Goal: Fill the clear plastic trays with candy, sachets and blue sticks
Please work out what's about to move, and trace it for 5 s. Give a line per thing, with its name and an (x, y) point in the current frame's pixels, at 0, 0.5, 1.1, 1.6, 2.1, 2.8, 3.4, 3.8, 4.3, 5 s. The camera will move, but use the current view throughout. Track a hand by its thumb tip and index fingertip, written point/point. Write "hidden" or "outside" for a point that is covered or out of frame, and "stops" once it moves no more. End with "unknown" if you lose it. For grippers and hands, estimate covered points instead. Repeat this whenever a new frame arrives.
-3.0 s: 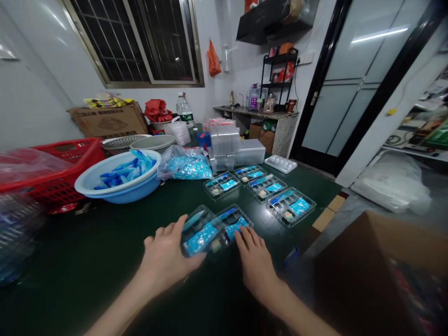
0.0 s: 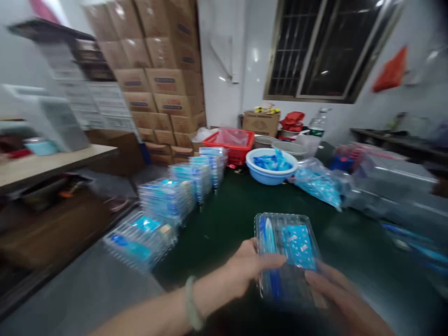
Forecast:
filled clear plastic tray: (287, 254) (97, 234) (119, 235) hidden hidden hidden hidden hidden hidden hidden
filled clear plastic tray: outside outside outside outside outside (328, 248) (328, 248) (328, 248) hidden hidden
filled clear plastic tray: (443, 272) (443, 272) (443, 272) (443, 272) (443, 272) (443, 272) (383, 264) (359, 231) (308, 250) hidden
filled clear plastic tray: (401, 229) (401, 229) (401, 229) (401, 229) (401, 229) (401, 229) (401, 229) (400, 226) (394, 249) (302, 248)
left hand: (281, 259)/(284, 247) (109, 241)/(120, 239) (116, 237)/(115, 251) unknown
right hand: (308, 270)/(300, 255) (139, 225)/(160, 211) (153, 237)/(168, 214) (220, 256)/(226, 228) outside (439, 293)/(428, 276) (436, 287)/(433, 275) (433, 246)/(421, 238) (416, 261)/(408, 261) (340, 274)/(330, 255)

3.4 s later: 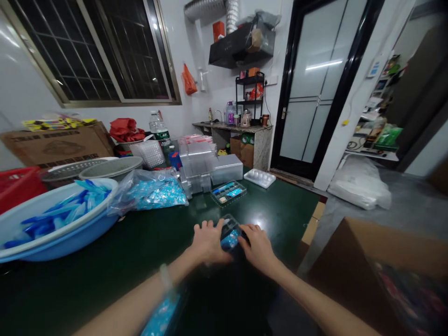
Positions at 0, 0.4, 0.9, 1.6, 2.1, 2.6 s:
filled clear plastic tray: (227, 237) (199, 232) (163, 316) hidden hidden hidden
filled clear plastic tray: (228, 193) (229, 193) (230, 215) (160, 317) (173, 327) outside
left hand: (234, 259)/(226, 220) (196, 256)/(187, 219) outside/(146, 298) outside outside unknown
right hand: (243, 234)/(240, 225) (236, 200)/(232, 198) (230, 225)/(230, 227) outside outside unknown

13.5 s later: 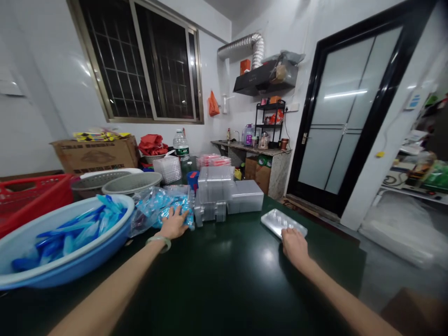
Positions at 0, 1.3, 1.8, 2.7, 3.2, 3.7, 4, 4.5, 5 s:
plastic bag of blue sachets: (164, 208) (151, 238) stops

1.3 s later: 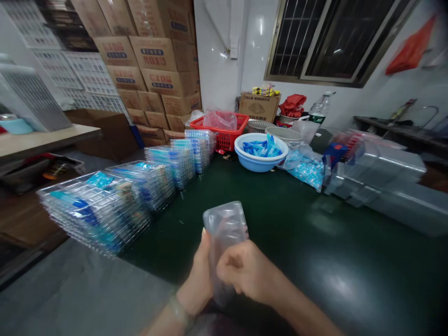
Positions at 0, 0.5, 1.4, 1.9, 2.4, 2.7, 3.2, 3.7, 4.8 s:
stack of empty clear trays: (227, 241) (184, 230) (198, 222) (195, 225) (194, 228) (172, 227) (156, 226) (169, 213) hidden
empty clear plastic tray: hidden hidden hidden hidden hidden (218, 218) (226, 211) (223, 196) (223, 196)
left hand: (207, 228)/(236, 228) (182, 230)/(189, 226) (200, 224)/(225, 225) (199, 226)/(225, 240) (202, 235)/(213, 232) (173, 226)/(184, 215) (148, 221)/(163, 205) (177, 217)/(196, 214) unknown
right hand: (224, 274)/(225, 282) (251, 212)/(252, 219) (202, 249)/(207, 258) (200, 250)/(204, 261) (206, 249)/(209, 255) (237, 241)/(238, 247) (232, 227)/(230, 230) (171, 245)/(184, 244) (209, 268)/(210, 268)

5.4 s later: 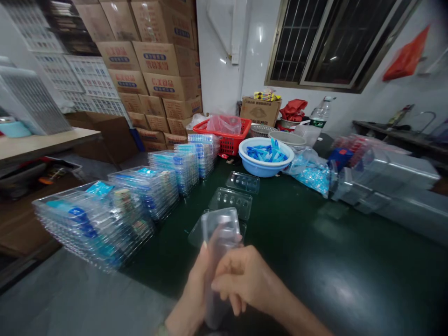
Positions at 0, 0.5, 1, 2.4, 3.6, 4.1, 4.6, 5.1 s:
stack of empty clear trays: (221, 252) (233, 250) (236, 248) (248, 249) (233, 236) (256, 253) (259, 257) (252, 256)
left hand: (207, 240)/(225, 228) (220, 236)/(244, 234) (221, 234)/(251, 237) (248, 240)/(255, 233) (235, 227)/(236, 219) (242, 236)/(274, 267) (245, 236)/(275, 272) (251, 234)/(253, 229)
right hand: (212, 286)/(221, 291) (226, 269)/(231, 282) (230, 262)/(234, 280) (247, 255)/(255, 267) (249, 228)/(251, 231) (249, 269)/(254, 282) (252, 267)/(258, 283) (270, 253)/(278, 266)

